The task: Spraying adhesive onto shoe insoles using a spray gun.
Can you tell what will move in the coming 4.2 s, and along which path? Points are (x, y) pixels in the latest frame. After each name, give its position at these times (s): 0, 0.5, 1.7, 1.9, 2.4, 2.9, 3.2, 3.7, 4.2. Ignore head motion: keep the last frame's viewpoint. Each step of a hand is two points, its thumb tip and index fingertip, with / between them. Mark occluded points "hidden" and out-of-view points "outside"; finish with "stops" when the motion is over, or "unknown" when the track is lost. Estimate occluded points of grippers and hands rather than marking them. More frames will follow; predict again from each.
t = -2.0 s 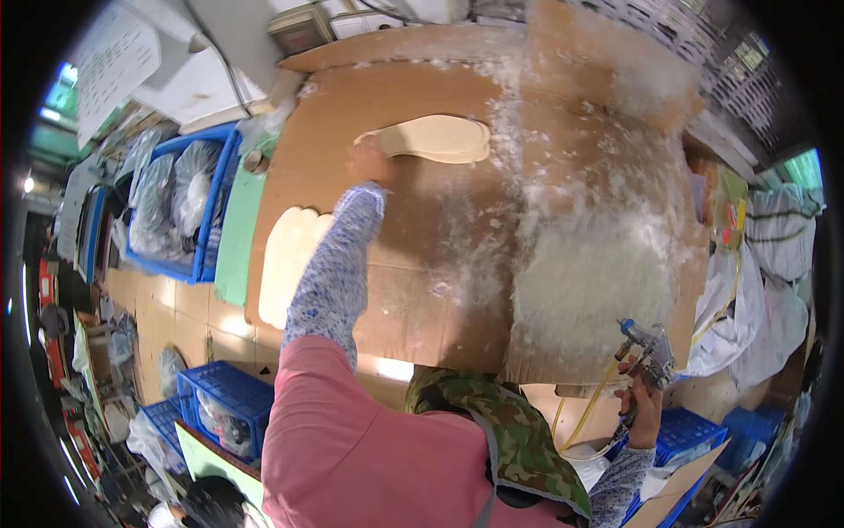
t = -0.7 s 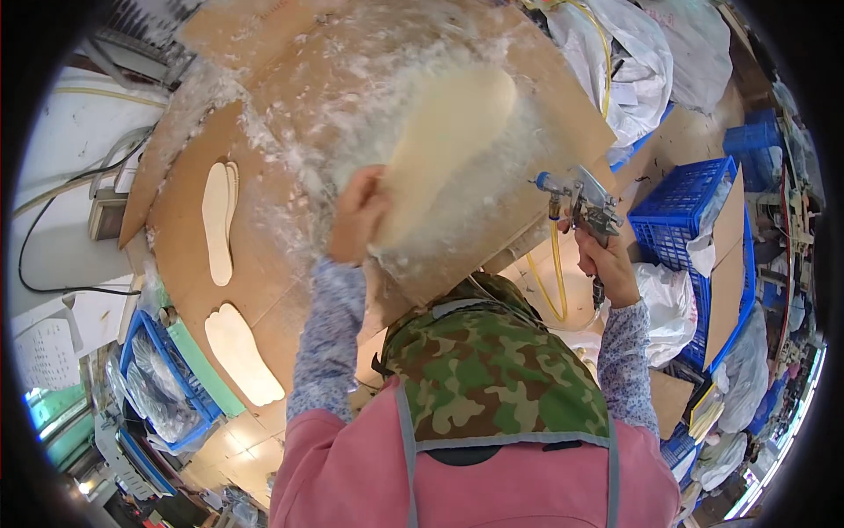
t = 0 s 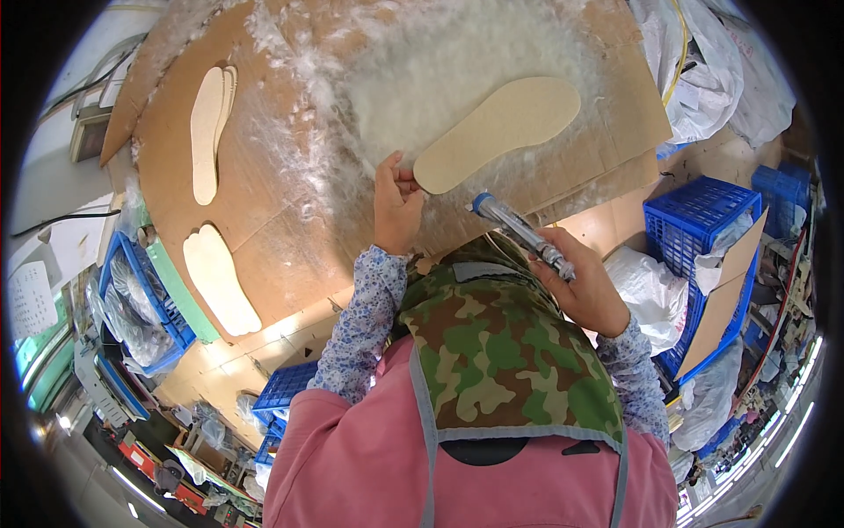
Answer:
metal spray gun with blue nozzle: (525, 235) (559, 203) (582, 190) (582, 190) (625, 171) (592, 193) (571, 209) (618, 178) (623, 165)
cream shoe insole: (498, 129) (499, 129) (499, 128) (499, 128) (500, 130) (500, 128) (500, 127) (499, 128) (271, 189)
left hand: (418, 192)/(400, 155) (419, 190)/(402, 155) (415, 193)/(397, 156) (416, 192)/(397, 155) (415, 192)/(397, 156) (415, 189)/(399, 157) (417, 186)/(400, 154) (424, 183)/(409, 148) (274, 269)/(244, 242)
right hand: (537, 266)/(536, 235) (564, 237)/(567, 214) (583, 223)/(590, 204) (582, 220)/(589, 205) (616, 198)/(623, 185) (588, 226)/(596, 210) (570, 243)/(578, 224) (606, 209)/(611, 194) (620, 204)/(619, 172)

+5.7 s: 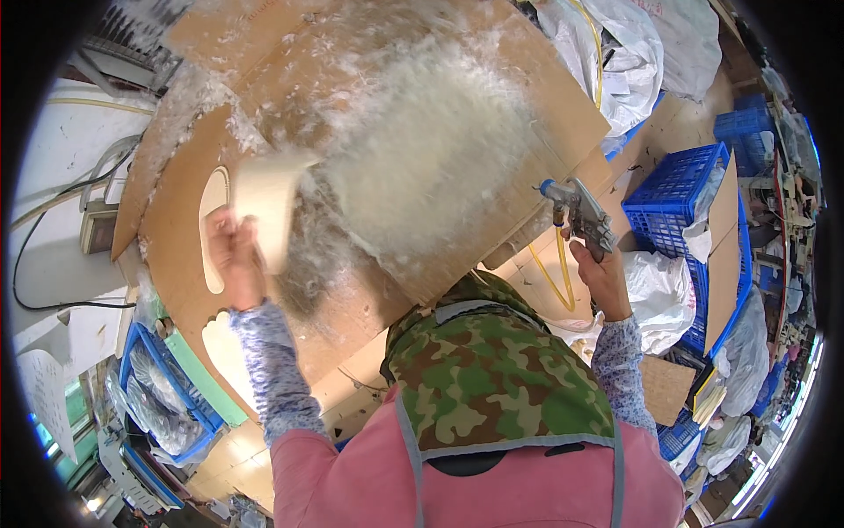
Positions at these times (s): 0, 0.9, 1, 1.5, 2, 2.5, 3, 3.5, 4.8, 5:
metal spray gun with blue nozzle: (583, 215) (486, 264) (488, 260) (512, 223) (543, 193) (566, 197) (553, 208) (559, 185) (492, 191) (471, 192)
cream shoe insole: (268, 205) (463, 189) (464, 188) (463, 191) (460, 191) (461, 190) (462, 190) (462, 189) (258, 348) (282, 340)
left hand: (244, 228)/(234, 220) (409, 254)/(397, 234) (408, 254)/(395, 233) (408, 255)/(393, 235) (406, 258)/(392, 236) (404, 258)/(391, 234) (404, 256)/(392, 233) (406, 255)/(393, 234) (292, 406)/(267, 402) (325, 410)/(308, 410)
right hand: (572, 247)/(569, 233) (504, 283)/(497, 261) (506, 280)/(501, 258) (525, 250)/(522, 229) (547, 218)/(550, 206) (564, 223)/(567, 213) (553, 235)/(558, 226) (556, 215)/(558, 203) (506, 224)/(495, 202) (487, 224)/(474, 205)

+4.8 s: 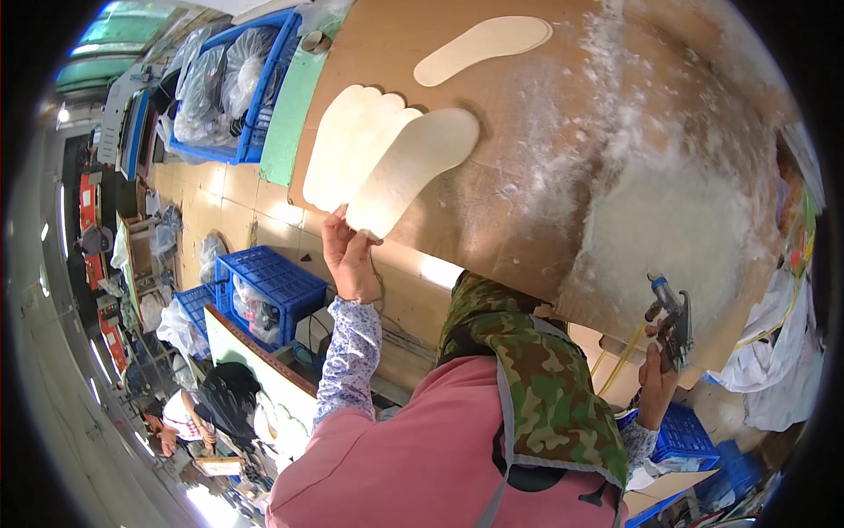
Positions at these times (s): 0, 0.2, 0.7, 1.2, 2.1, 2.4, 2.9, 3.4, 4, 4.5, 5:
metal spray gun with blue nozzle: (673, 321) (668, 305) (670, 340) (655, 376) (624, 346) (634, 342) (662, 346) (681, 360) (666, 354) (679, 372) (654, 366)
cream shoe insole: (481, 45) (481, 45) (493, 41) (527, 31) (657, 285) stops
left hand: (362, 236)/(346, 207) (361, 259)/(347, 243) (445, 65)/(442, 48) (464, 40)/(464, 30) (585, 271)/(597, 243) stops
right hand: (655, 346)/(664, 326) (651, 332)/(656, 309) (647, 361)/(661, 342) (631, 390)/(638, 381) (617, 368)/(629, 351) (627, 364)/(636, 351) (650, 366)/(658, 359) (666, 372)/(670, 369) (650, 373)/(660, 366) (664, 380)/(666, 381) (638, 380)/(645, 378)

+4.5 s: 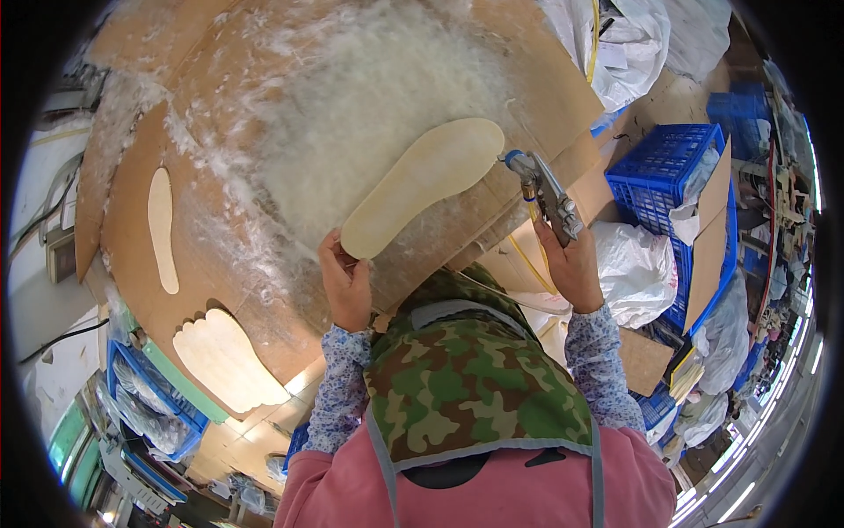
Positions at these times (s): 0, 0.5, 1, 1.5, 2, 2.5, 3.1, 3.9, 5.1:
metal spray gun with blue nozzle: (546, 193) (506, 234) (443, 292) (530, 226) (462, 201) (431, 213) (533, 233) (464, 260) (529, 196)
cream shoe insole: (421, 180) (421, 180) (421, 180) (413, 188) (232, 357) (252, 350) stops
cream shoe insole: (161, 228) (161, 228) (161, 228) (161, 228) (161, 228) (161, 228) (144, 204) (434, 163) (431, 166)
left hand: (361, 259)/(341, 230) (357, 263)/(340, 229) (360, 259)/(348, 224) (363, 248)/(351, 225) (278, 412)/(256, 409) (207, 323)/(188, 318) (139, 264)/(129, 241) (371, 237)/(347, 208) (367, 241)/(344, 212)
right hand: (539, 222)/(546, 215) (505, 266)/(512, 253) (455, 324)/(455, 296) (525, 274)/(527, 251) (478, 246)/(466, 209) (446, 256)/(437, 227) (522, 272)/(524, 251) (482, 292)/(476, 262) (530, 227)/(534, 205)

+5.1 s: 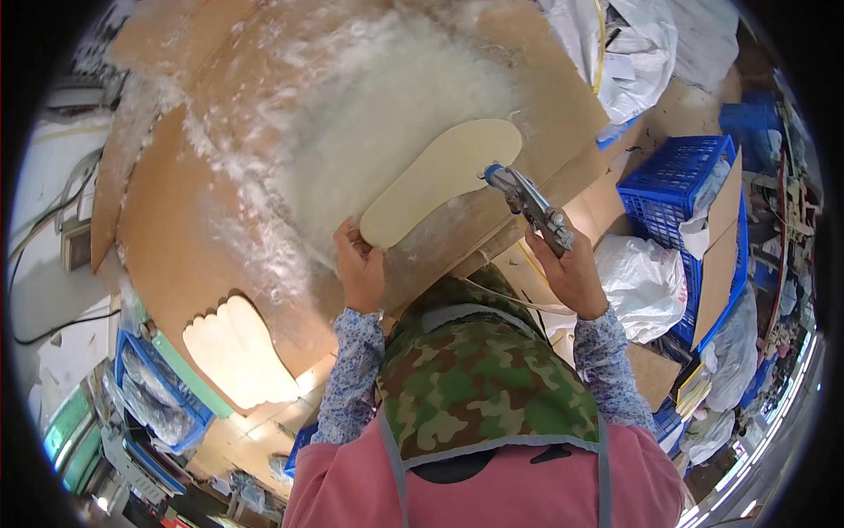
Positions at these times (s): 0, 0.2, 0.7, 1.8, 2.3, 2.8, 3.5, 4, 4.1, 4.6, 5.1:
metal spray gun with blue nozzle: (530, 206) (549, 195) (537, 226) (476, 268) (487, 260) (585, 175) (549, 66) (530, 90) (530, 90) (530, 90) hidden
cream shoe insole: (439, 176) (439, 176) (441, 176) (447, 174) (447, 169) (436, 170) (278, 341) (314, 360) (313, 342) (304, 307) (304, 307)
left hand: (375, 246)/(354, 218) (374, 248)/(354, 221) (376, 246)/(355, 218) (379, 249)/(362, 219) (379, 246)/(362, 216) (375, 240)/(355, 215) (285, 437)/(248, 429) (336, 437)/(312, 434) (337, 420)/(315, 416) (312, 402)/(297, 400) (250, 392)/(235, 390)
right hand: (531, 237)/(535, 215) (548, 230)/(553, 217) (537, 258)/(545, 244) (486, 295)/(493, 278) (493, 289)/(500, 269) (579, 210)/(574, 200) (559, 89)/(577, 77) (322, 333)/(321, 338) (315, 322)/(313, 324) (317, 293)/(306, 269) (305, 325)/(303, 309)

